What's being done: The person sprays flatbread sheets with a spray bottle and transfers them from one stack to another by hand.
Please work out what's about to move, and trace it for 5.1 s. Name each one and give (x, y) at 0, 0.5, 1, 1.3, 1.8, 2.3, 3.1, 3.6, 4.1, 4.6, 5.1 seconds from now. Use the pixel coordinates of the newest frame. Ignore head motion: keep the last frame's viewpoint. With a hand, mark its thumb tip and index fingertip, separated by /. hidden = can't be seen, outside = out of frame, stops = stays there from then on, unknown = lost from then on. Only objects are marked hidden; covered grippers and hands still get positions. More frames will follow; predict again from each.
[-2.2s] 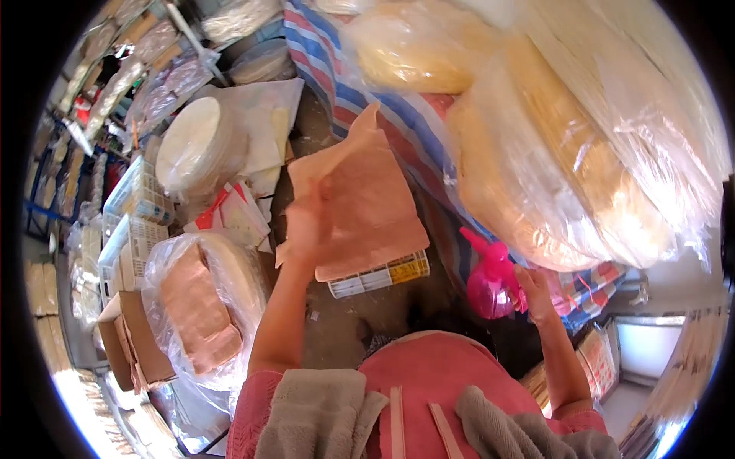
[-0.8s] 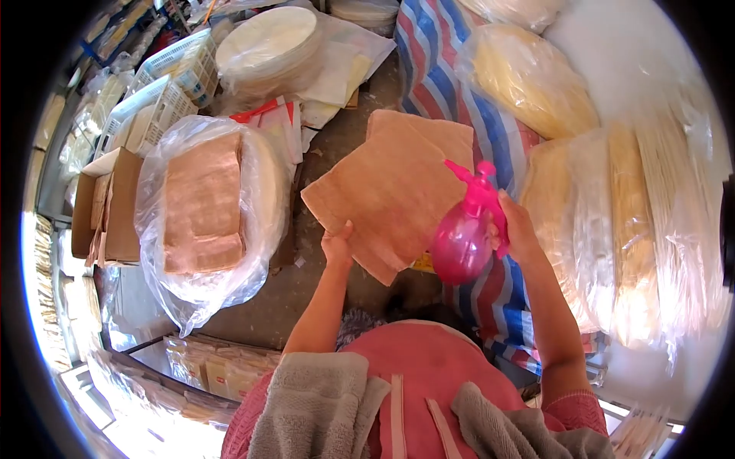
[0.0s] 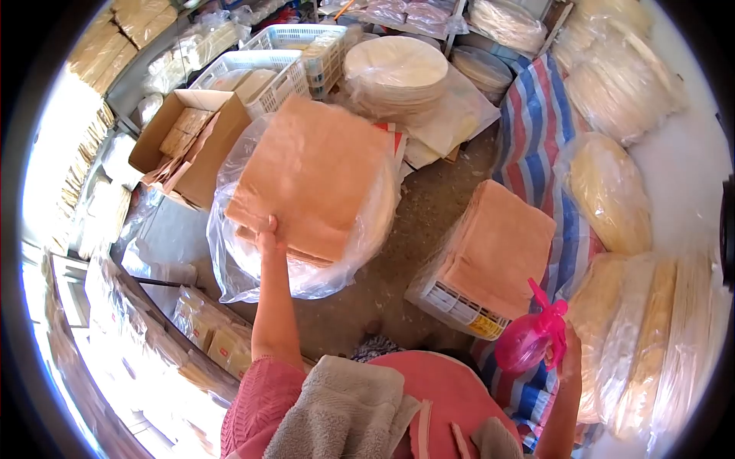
pink spray bottle: (531, 336) (517, 350) (536, 346) (565, 314) (558, 358) (557, 349) (559, 371) (548, 357) (541, 328) (555, 324) (545, 321)
square tan flatbread sheet: (310, 174) (306, 197) (296, 190) stops
square tan flatbread sheet: (500, 244) (500, 244) (500, 244) (500, 244) (500, 244) (493, 260) (518, 199) (471, 262) (473, 263) (476, 260) (480, 243)
left hand: (274, 216)/(266, 210) (267, 234)/(249, 242) (340, 227)/(329, 209) (447, 280)/(444, 265) (457, 280)/(453, 274) (445, 283)/(435, 273) (524, 231)/(521, 229) (438, 281)/(436, 277) (432, 278)/(431, 274) (443, 266)/(438, 260) (445, 251)/(441, 242)
right hand: (573, 322)/(554, 337) (566, 334)/(544, 353) (555, 321)/(545, 339) (599, 304)/(584, 316) (575, 334)/(566, 354) (581, 335)/(569, 351) (583, 365)/(568, 376) (565, 342)/(558, 357) (545, 313)/(543, 328) (581, 300)/(569, 316) (587, 314)/(567, 330)

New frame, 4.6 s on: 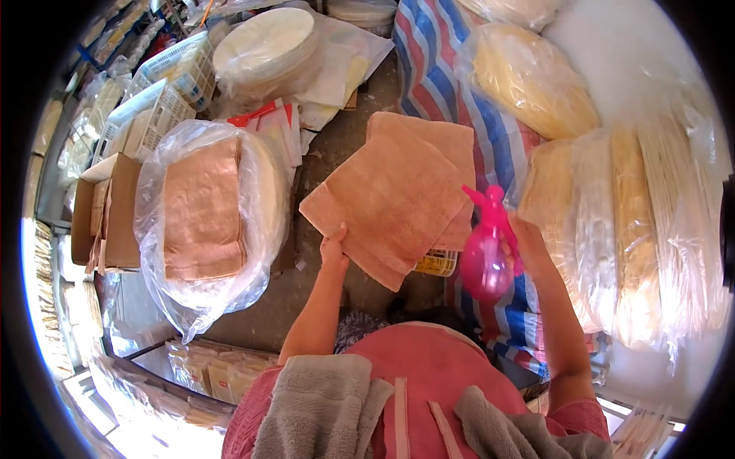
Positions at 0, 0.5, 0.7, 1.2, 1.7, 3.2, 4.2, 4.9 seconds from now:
pink spray bottle: (488, 252) (456, 260) (430, 259) (441, 314) (468, 300) (509, 288) (526, 307) (523, 308)
square tan flatbread sheet: (387, 202) (368, 187) (263, 165) (205, 212) stops
left hand: (345, 226)/(341, 220) (320, 215)/(315, 207) (221, 229)/(218, 220) (189, 257)/(190, 256) (195, 262)/(178, 266) (369, 232)/(359, 231) (431, 238)/(438, 223) (432, 240)/(437, 223)
right hand: (512, 213)/(505, 237) (513, 236)/(494, 263) (508, 236)/(478, 265) (499, 282)/(478, 302) (490, 268)/(486, 293) (531, 261)/(522, 280) (550, 293)/(537, 309) (549, 295)/(535, 310)

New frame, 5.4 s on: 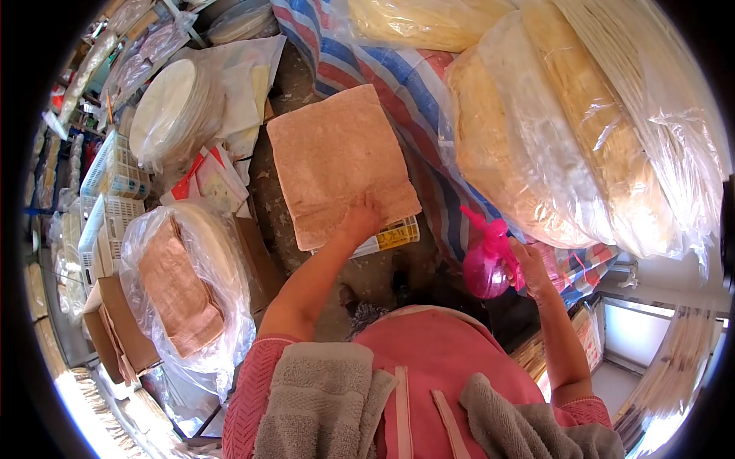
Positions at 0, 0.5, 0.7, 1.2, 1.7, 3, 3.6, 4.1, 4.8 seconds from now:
pink spray bottle: (489, 262) (485, 265) (486, 265) (482, 268) (490, 271) (473, 264) (463, 267) stops
square tan flatbread sheet: (342, 165) (342, 165) (342, 165) (342, 165) (342, 165) (342, 165) (340, 166) (335, 161) (317, 186)
left hand: (383, 218)/(375, 200) (379, 224)/(385, 198) (381, 231)/(386, 200) (378, 225)/(381, 200) (380, 216)/(381, 198) (297, 245)/(287, 244) (295, 239)/(293, 240) (282, 202)/(285, 194) (364, 270)/(361, 251)
right hand: (513, 238)/(505, 261) (509, 241)/(502, 263) (509, 243)/(502, 265) (506, 246)/(498, 268) (512, 248)/(504, 271) (498, 238)/(491, 258) (488, 238)/(482, 261) (492, 240)/(486, 264) (491, 239)/(487, 258)

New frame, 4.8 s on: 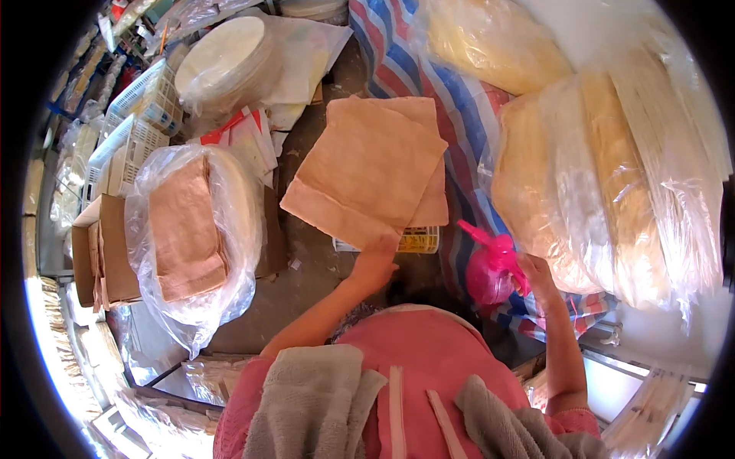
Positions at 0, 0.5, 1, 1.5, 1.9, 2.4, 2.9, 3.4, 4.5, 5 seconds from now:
pink spray bottle: (491, 271) (474, 227) (411, 199) (476, 238) (410, 215) (390, 258) (412, 273) (433, 213) (485, 220) (508, 259)
square tan flatbread sheet: (365, 172) (365, 175) (359, 176) (357, 175) (321, 160) (174, 224) (194, 227) (184, 229) stops
square tan flatbread sheet: (430, 201) (430, 201) (430, 201) (430, 201) (430, 201) (430, 201) (430, 201) (430, 201) (430, 201) (397, 155)
left hand: (392, 260)/(395, 241) (315, 220)/(309, 215) (320, 215)/(316, 212) (319, 207)/(312, 201) (282, 198)/(278, 189) (169, 282)/(164, 281) (183, 282)/(185, 284) (313, 242)/(303, 228) (336, 231)/(330, 223) (342, 221)/(340, 223)
right hand: (520, 253)/(511, 271) (487, 202)/(485, 224) (424, 157)/(425, 181) (473, 197)/(480, 220) (451, 172)/(443, 204) (422, 211)/(418, 242) (460, 225)/(445, 260) (460, 173)/(457, 197) (505, 190)/(499, 213) (531, 234)/(523, 251)

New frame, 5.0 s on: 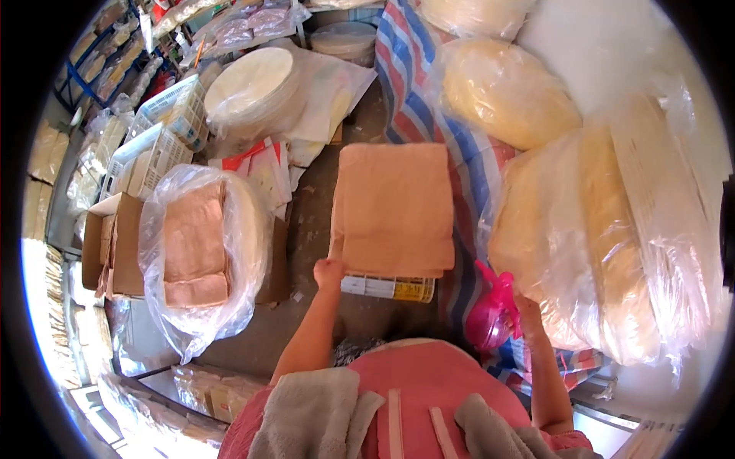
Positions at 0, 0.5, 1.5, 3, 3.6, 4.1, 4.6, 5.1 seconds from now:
pink spray bottle: (493, 314) (490, 316) (485, 306) (437, 296) (357, 308) (396, 337) (414, 295) (478, 298)
square tan flatbread sheet: (396, 208) (405, 202) (368, 223) (355, 220) (186, 229) (204, 245) (195, 244) (195, 244)
left hand: (342, 263)/(340, 264) (361, 255)/(351, 253) (389, 301)/(395, 285) (312, 250)/(307, 243) (163, 288)/(159, 285) (183, 290)/(185, 294) (276, 280)/(267, 270) (336, 272)/(330, 261)
right hand: (517, 292)/(508, 307) (513, 296)/(504, 313) (502, 292)/(499, 308) (440, 260)/(450, 281) (388, 260)/(384, 290) (440, 299)/(422, 327) (427, 262)/(432, 284) (498, 261)/(490, 281)

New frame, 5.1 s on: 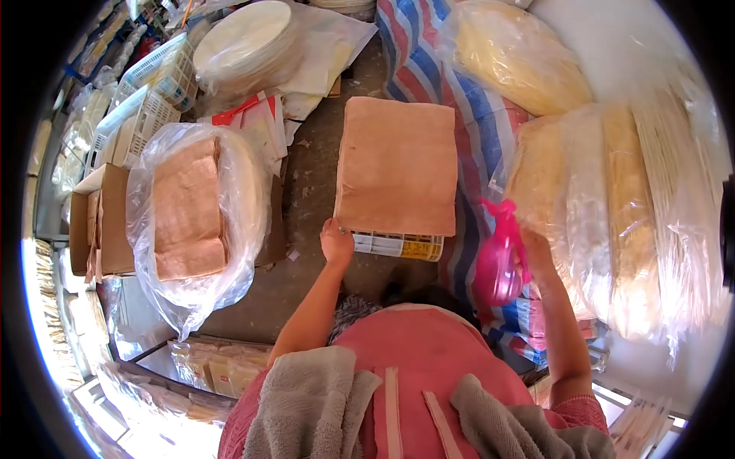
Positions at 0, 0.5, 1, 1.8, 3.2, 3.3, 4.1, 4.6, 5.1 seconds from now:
pink spray bottle: (502, 260) (476, 233) (503, 276) (503, 286) (460, 287) (449, 292) (439, 277) (493, 238) (474, 254)
square tan flatbread sheet: (397, 165) (397, 165) (397, 165) (402, 162) (157, 199) (172, 208) (185, 209) stops
left hand: (345, 230)/(338, 218) (344, 232)/(339, 221) (341, 228)/(337, 223) (356, 204)/(352, 202) (147, 259)/(140, 252) (155, 259)/(148, 254) (211, 238)/(200, 231) (345, 230)/(338, 217) (347, 228)/(341, 221)
right hand: (524, 224)/(514, 244) (508, 204)/(498, 227) (531, 249)/(520, 266) (536, 263)/(522, 278) (496, 262)/(481, 279) (490, 266)/(474, 284) (452, 247)/(455, 269) (535, 206)/(519, 225) (488, 227)/(489, 251)

